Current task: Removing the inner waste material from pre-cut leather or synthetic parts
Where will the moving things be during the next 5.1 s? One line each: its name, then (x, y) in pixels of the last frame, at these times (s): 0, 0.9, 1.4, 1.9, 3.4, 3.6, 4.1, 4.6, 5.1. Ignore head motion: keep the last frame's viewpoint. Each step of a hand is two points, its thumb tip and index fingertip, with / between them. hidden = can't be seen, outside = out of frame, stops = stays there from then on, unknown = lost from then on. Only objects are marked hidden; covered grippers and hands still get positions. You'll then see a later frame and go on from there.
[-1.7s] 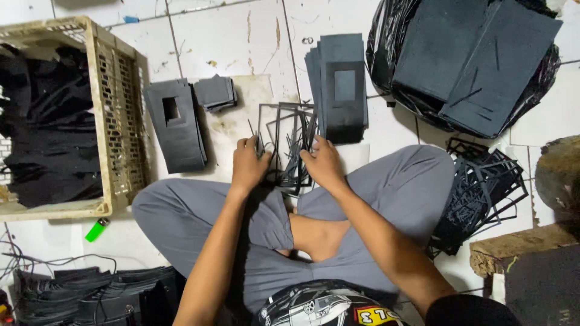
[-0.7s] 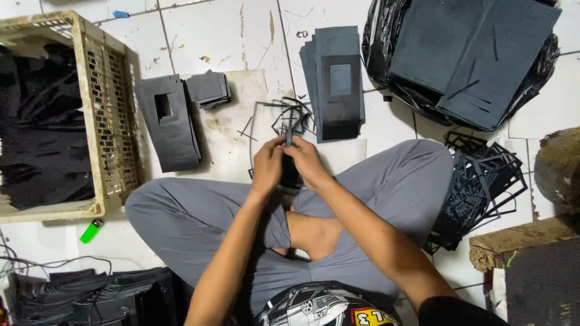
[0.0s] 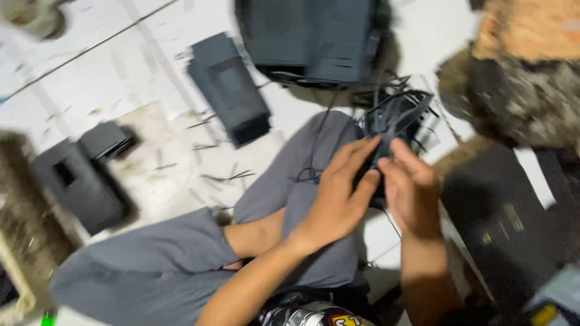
bunch of thin black offcut strips: (388, 136) (437, 123) hidden hidden hidden hidden hidden hidden hidden
black leather panel with window and slots: (236, 101) (236, 101) (236, 101) (236, 101) (227, 131) (210, 172) stops
left hand: (374, 174)/(381, 139) (285, 245)/(295, 218) unknown
right hand: (387, 166)/(387, 145) (338, 165)/(334, 162) (243, 182)/(242, 175) (223, 180)/(213, 174) (220, 137)/(225, 128) (200, 166)/(200, 156) (224, 173)/(223, 165) (218, 172)/(224, 161) (211, 152)/(219, 141)

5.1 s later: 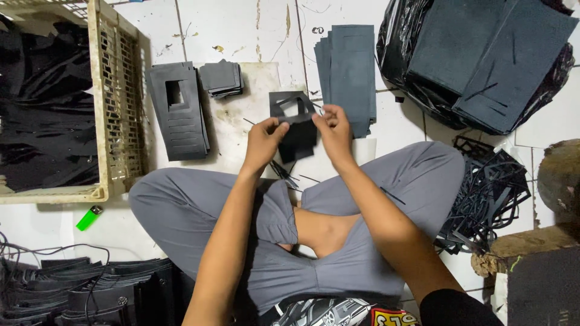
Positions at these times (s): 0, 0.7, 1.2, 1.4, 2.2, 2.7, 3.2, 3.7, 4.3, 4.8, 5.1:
left hand: (286, 127)/(286, 130) (293, 121)/(295, 124) (300, 125)/(299, 124) (300, 129)/(297, 127) (296, 126)/(299, 131) (295, 125)/(297, 132) (286, 119)/(290, 120) (297, 125)/(295, 128) (296, 125)/(298, 134) (290, 123)/(292, 128) (298, 124)/(297, 124)
right hand: (314, 116)/(322, 109) (309, 128)/(309, 128) (303, 134)/(304, 135) (301, 134)/(301, 134) (302, 138)/(302, 135) (303, 135)/(304, 136) (304, 130)/(303, 123) (306, 126)/(304, 120) (301, 132)/(303, 131) (302, 133)/(303, 133) (304, 135)/(307, 135)

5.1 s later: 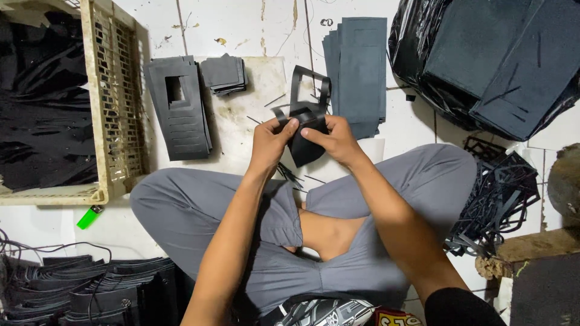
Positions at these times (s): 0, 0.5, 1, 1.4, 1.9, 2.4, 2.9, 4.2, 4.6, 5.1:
left hand: (298, 122)/(297, 122) (299, 120)/(299, 129) (296, 118)/(301, 126) (301, 120)/(300, 124) (297, 121)/(301, 132) (297, 117)/(299, 120) (303, 121)/(300, 124) (297, 121)/(298, 129) (293, 114)/(296, 125) (290, 112)/(296, 118)
right hand: (305, 133)/(307, 134) (305, 135)/(308, 134) (301, 135)/(302, 131) (303, 129)/(307, 130) (305, 136)/(303, 134) (302, 133)/(304, 131) (302, 131)/(307, 129) (302, 134)/(308, 136) (303, 128)/(301, 127) (311, 118)/(305, 116)

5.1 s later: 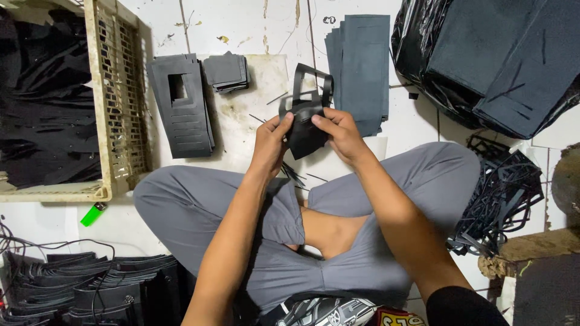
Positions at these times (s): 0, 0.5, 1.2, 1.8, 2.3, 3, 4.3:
black leather panel with window and slots: (303, 127) (298, 123) (285, 115) (302, 121) (302, 122) (296, 122) (292, 124)
left hand: (293, 113)/(298, 118) (284, 112)/(292, 117) (271, 106)/(278, 110) (305, 120)/(295, 109) (299, 121)/(294, 112) (295, 117)/(288, 111) (287, 114)/(279, 109)
right hand: (313, 119)/(307, 116) (306, 129)/(309, 108) (343, 97)/(329, 109) (306, 124)/(309, 125) (302, 126)/(306, 129) (301, 134)/(300, 132) (299, 125)/(298, 124)

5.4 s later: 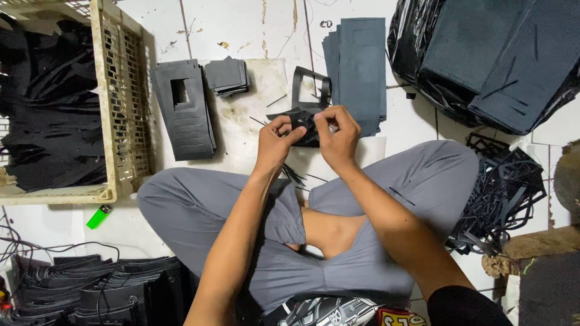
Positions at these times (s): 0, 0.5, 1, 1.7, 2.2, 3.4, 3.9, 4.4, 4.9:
black leather panel with window and slots: (298, 126) (293, 127) (300, 122) (298, 126) (294, 126) (298, 124) (295, 127) (293, 124) (289, 118)
left hand: (304, 130)/(300, 123) (291, 121)/(291, 123) (306, 126)/(302, 117) (296, 118)/(296, 120) (291, 120)/(294, 124) (304, 123)/(299, 124) (292, 115)/(295, 123) (291, 115)/(293, 121) (278, 110)/(283, 115)
right hand: (317, 114)/(318, 120) (343, 101)/(341, 104) (310, 119)/(310, 116) (303, 127)/(301, 123) (303, 124)/(305, 111) (306, 125)/(307, 119) (308, 124)/(304, 123) (301, 128)/(298, 123) (319, 119)/(311, 128)

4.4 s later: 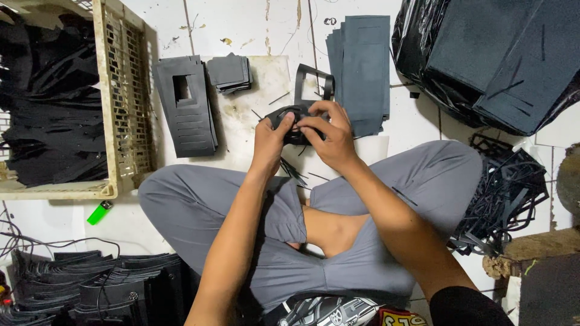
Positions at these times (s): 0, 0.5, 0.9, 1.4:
left hand: (291, 113)/(293, 119) (277, 109)/(283, 113) (290, 113)/(290, 116) (291, 114)/(295, 123)
right hand: (301, 126)/(298, 122) (319, 118)/(311, 127) (324, 116)/(312, 112) (300, 132)/(298, 131)

